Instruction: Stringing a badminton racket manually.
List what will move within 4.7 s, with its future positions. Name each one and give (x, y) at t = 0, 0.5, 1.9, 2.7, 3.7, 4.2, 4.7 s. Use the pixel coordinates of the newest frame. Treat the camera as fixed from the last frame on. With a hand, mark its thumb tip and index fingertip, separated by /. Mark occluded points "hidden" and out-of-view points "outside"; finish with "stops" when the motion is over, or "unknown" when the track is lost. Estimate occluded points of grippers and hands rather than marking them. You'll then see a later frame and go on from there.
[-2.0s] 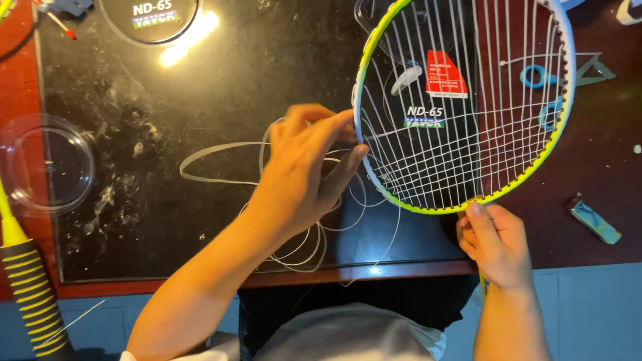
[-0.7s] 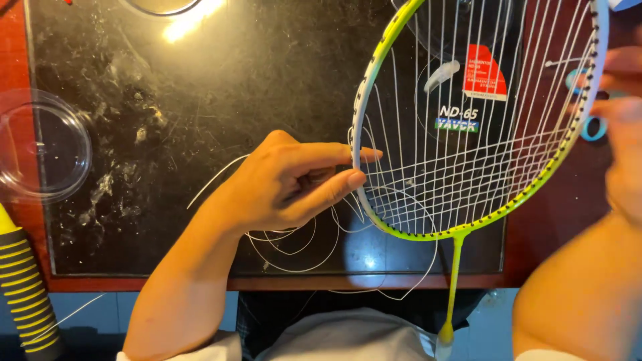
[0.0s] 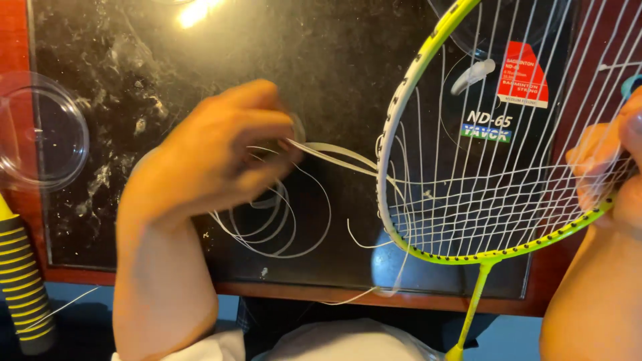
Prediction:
yellow-green and white badminton racket, partly strung: (507, 150) (514, 146) (514, 139) (503, 149) (504, 137) (489, 146) (505, 138)
long white racket string: (263, 209) (202, 164) (223, 204) (259, 213) (257, 177) (275, 206) (240, 188)
left hand: (298, 176)/(296, 160) (121, 86)/(114, 84) (109, 59)/(133, 57) (403, 171)/(441, 155) (220, 126)/(235, 84) (365, 178)/(378, 166) unknown
right hand: (638, 142)/(598, 169) outside/(639, 146) (621, 104)/(617, 112) (602, 112)/(604, 112) (604, 103)/(608, 107) (586, 109)/(581, 112) (603, 95)/(604, 98)

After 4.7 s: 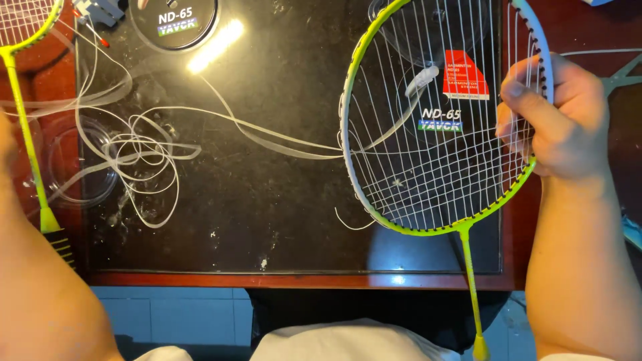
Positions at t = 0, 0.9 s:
long white racket string: (218, 169) (172, 148)

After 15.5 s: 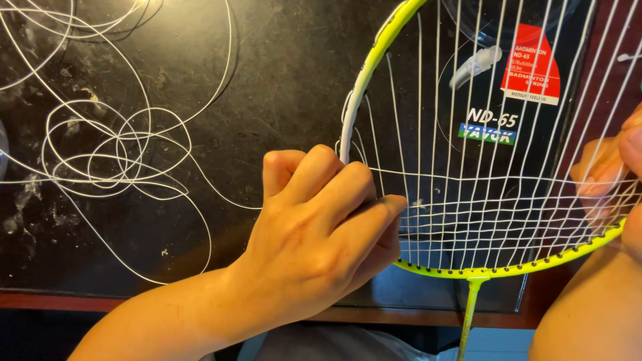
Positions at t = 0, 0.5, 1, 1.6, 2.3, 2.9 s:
left hand: (391, 229)/(400, 201) (391, 225)/(393, 206) (384, 226)/(390, 206) (380, 231)/(386, 212) stops

